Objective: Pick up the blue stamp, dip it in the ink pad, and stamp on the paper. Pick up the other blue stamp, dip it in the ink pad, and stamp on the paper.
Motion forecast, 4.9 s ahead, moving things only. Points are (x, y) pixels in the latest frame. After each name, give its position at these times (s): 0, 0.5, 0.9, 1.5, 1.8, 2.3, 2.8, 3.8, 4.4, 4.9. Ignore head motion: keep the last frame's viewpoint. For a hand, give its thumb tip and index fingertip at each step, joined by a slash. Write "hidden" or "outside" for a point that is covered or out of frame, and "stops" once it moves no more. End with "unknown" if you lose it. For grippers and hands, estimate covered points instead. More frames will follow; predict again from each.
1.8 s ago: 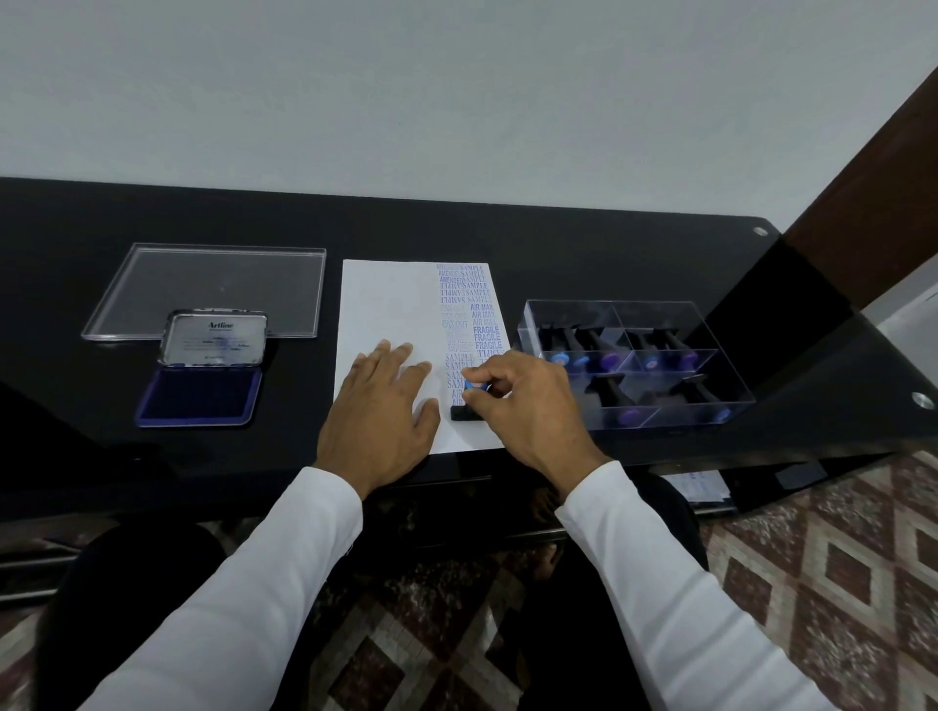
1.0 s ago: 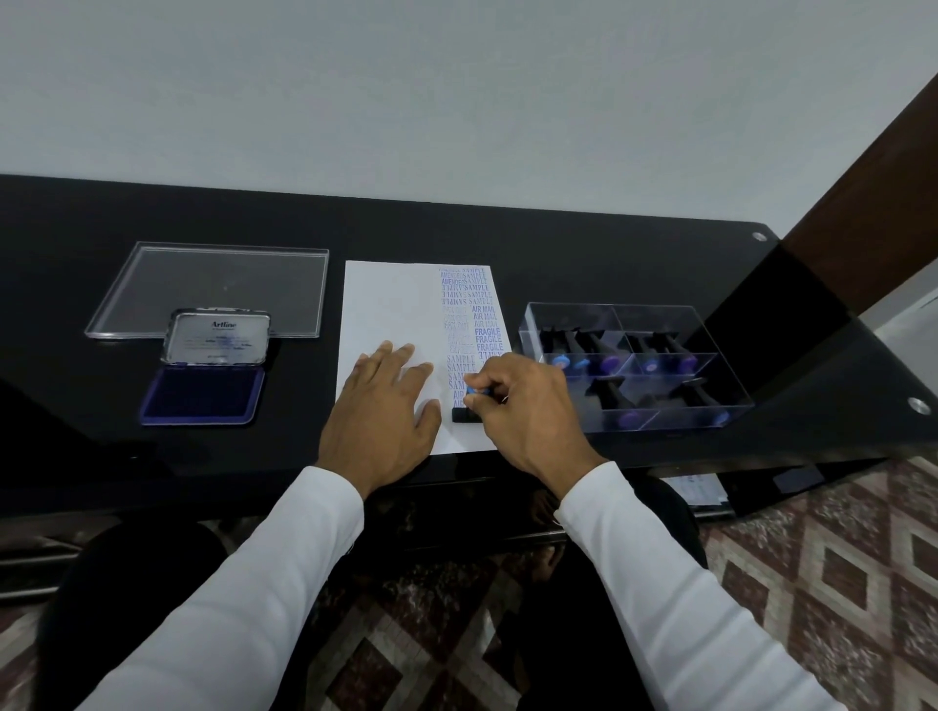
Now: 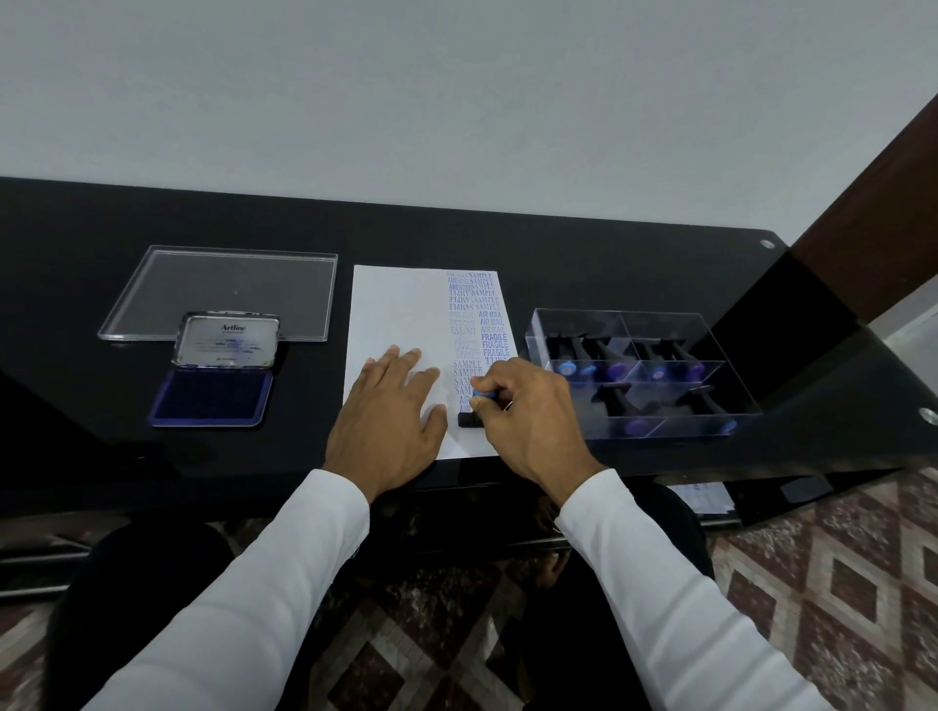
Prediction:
black rubber stamp with light blue cap: (479, 409) (481, 409) (491, 398) (515, 389) (545, 384) (632, 399) (613, 394) hidden hidden hidden
left hand: (439, 401)/(433, 367) (440, 402)/(433, 367) (437, 403)/(433, 368) (437, 404)/(431, 370) (439, 404)/(433, 361) (515, 402)/(515, 356) (523, 409)/(522, 371) (622, 387)/(619, 345) (665, 399)/(659, 365) (663, 400)/(654, 368)
right hand: (479, 396)/(478, 394) (478, 396)/(479, 395) (496, 385)/(494, 369) (525, 371)/(526, 361) (553, 366)/(555, 356) (615, 394)/(620, 383) (609, 401)/(605, 399) (715, 396)/(705, 391) (728, 390)/(724, 388) (696, 395)/(705, 414)

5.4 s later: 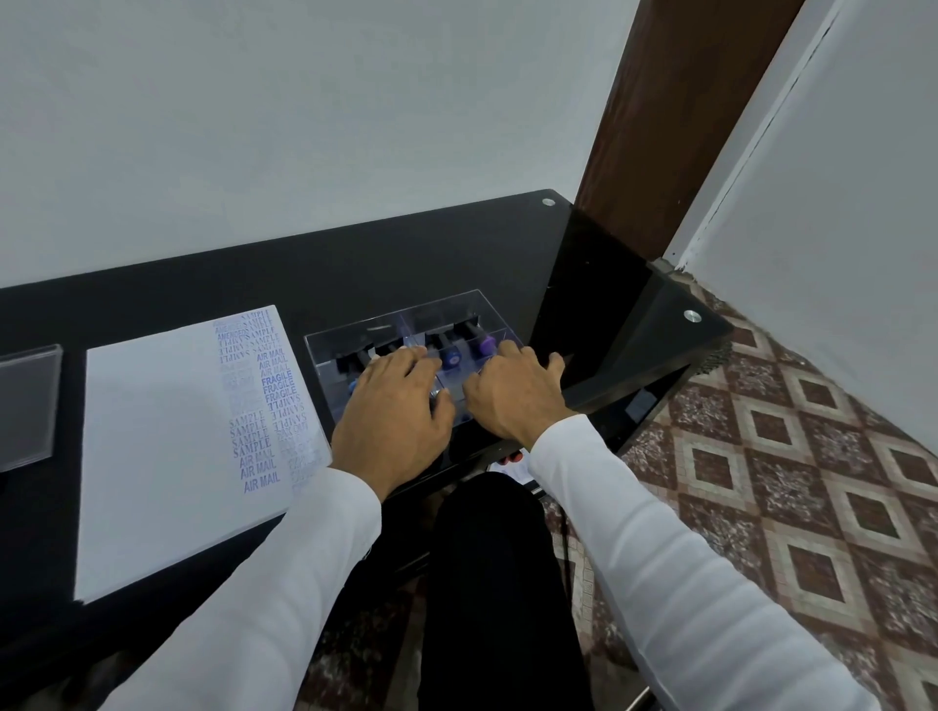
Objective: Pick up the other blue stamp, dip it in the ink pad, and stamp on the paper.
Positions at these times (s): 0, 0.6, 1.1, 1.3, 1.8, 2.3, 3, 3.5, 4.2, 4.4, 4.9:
black rubber stamp with blue cap: hidden hidden hidden hidden (470, 364) (306, 363) outside outside outside outside outside
left hand: (443, 391)/(434, 360) (444, 391)/(434, 360) (445, 389)/(435, 358) (444, 389)/(434, 358) (427, 385)/(422, 355) (253, 400)/(238, 367) outside outside outside outside outside
right hand: (472, 377)/(482, 390) (470, 380)/(478, 384) (476, 375)/(474, 363) (481, 364)/(480, 339) (466, 367)/(466, 347) (297, 361)/(299, 327) outside outside outside outside outside

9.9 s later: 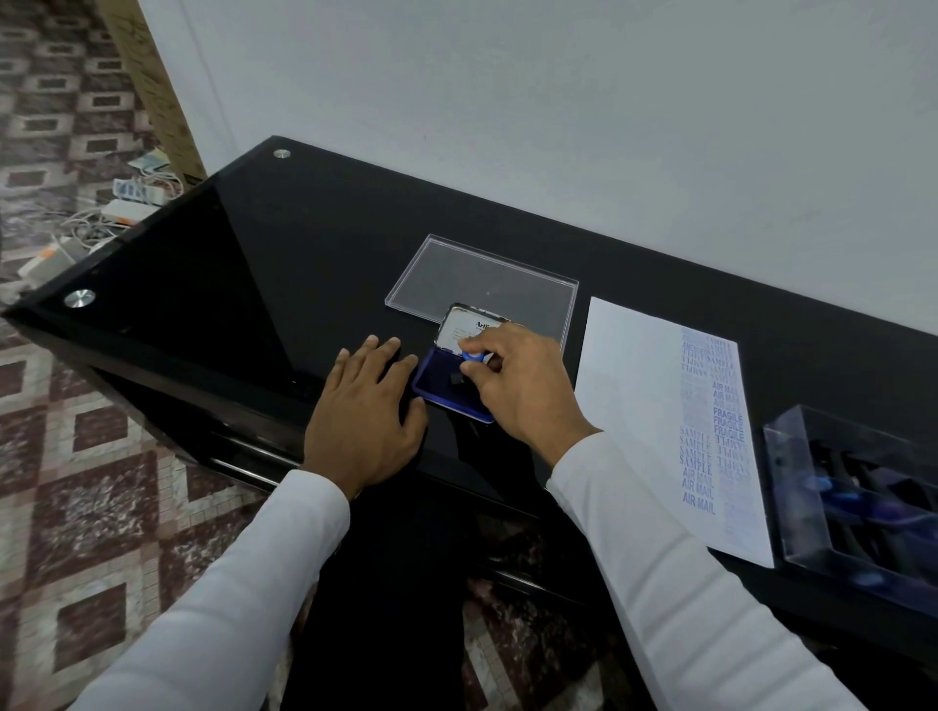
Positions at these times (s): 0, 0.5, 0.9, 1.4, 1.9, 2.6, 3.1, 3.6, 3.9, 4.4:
black rubber stamp with blue cap: (467, 365) (472, 363) (577, 398) (735, 476) (747, 506) (729, 507) stops
left hand: (419, 399)/(409, 356) (425, 393)/(410, 342) (534, 412)/(520, 361) (674, 470)/(665, 416) (666, 477)/(664, 435) stops
right hand: (467, 362)/(466, 339) (473, 360)/(470, 335) (581, 394)/(580, 369) (740, 470)/(741, 444) (751, 499)/(751, 470) (730, 500)/(732, 476) (725, 501)/(729, 480) (726, 503)/(730, 478) (728, 509)/(731, 496) (724, 504)/(731, 482)

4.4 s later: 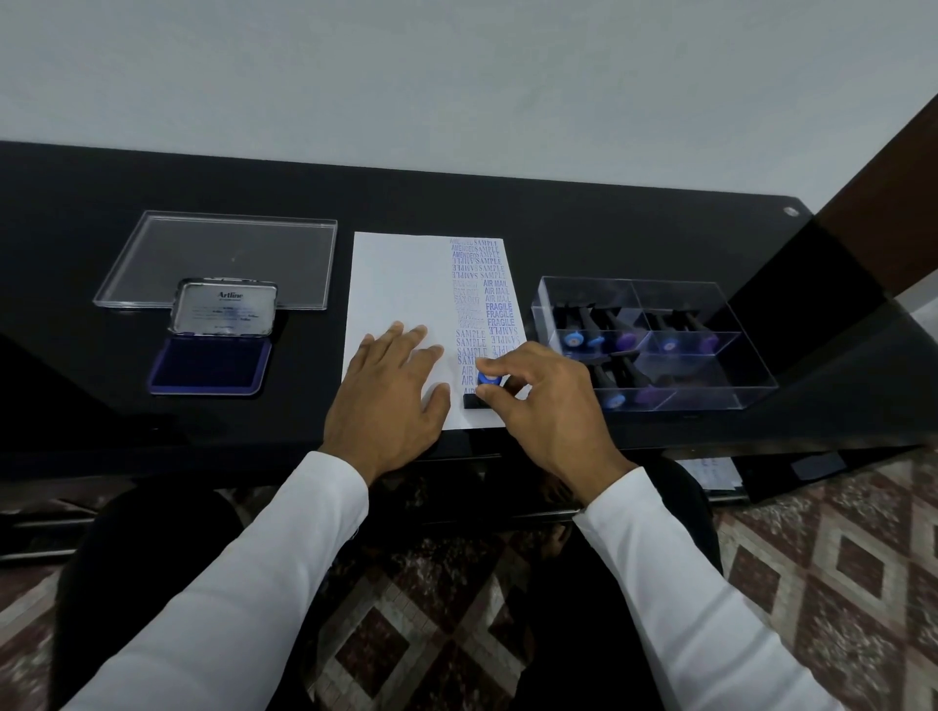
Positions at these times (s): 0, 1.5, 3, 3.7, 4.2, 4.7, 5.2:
black rubber stamp with blue cap: (485, 390) (485, 388) (533, 351) (540, 347) (540, 346) (539, 346) (480, 334)
left hand: (442, 384)/(436, 348) (443, 383)/(436, 347) (440, 383)/(436, 349) (441, 383)/(436, 348) (441, 383)/(436, 348) (443, 381)/(436, 346) (401, 363)/(390, 321)
right hand: (481, 386)/(481, 364) (480, 383)/(480, 361) (557, 338)/(554, 319) (570, 337)/(564, 324) (570, 334)/(565, 323) (569, 334)/(564, 323) (506, 325)/(503, 312)

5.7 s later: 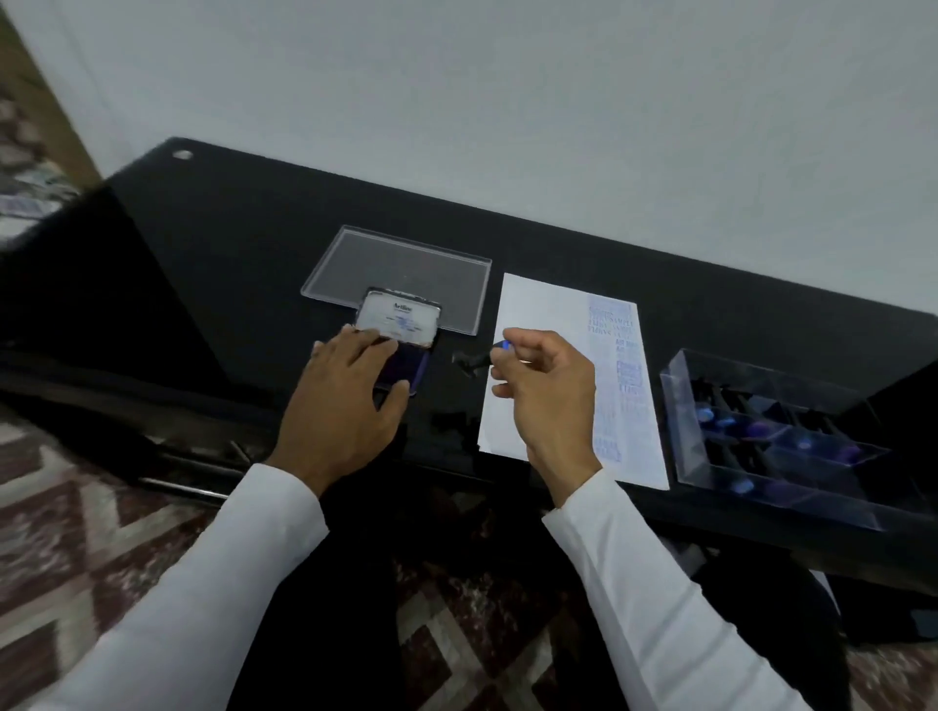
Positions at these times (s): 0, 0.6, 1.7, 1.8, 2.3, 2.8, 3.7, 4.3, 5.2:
black rubber stamp with blue cap: (482, 359) (381, 336) stops
left hand: (400, 383)/(387, 345) (334, 378)/(319, 340) stops
right hand: (500, 348)/(506, 332) (380, 330)/(379, 311) (372, 335)/(373, 322) (371, 329)/(372, 315) (375, 342)/(377, 334) (372, 329)/(373, 310) stops

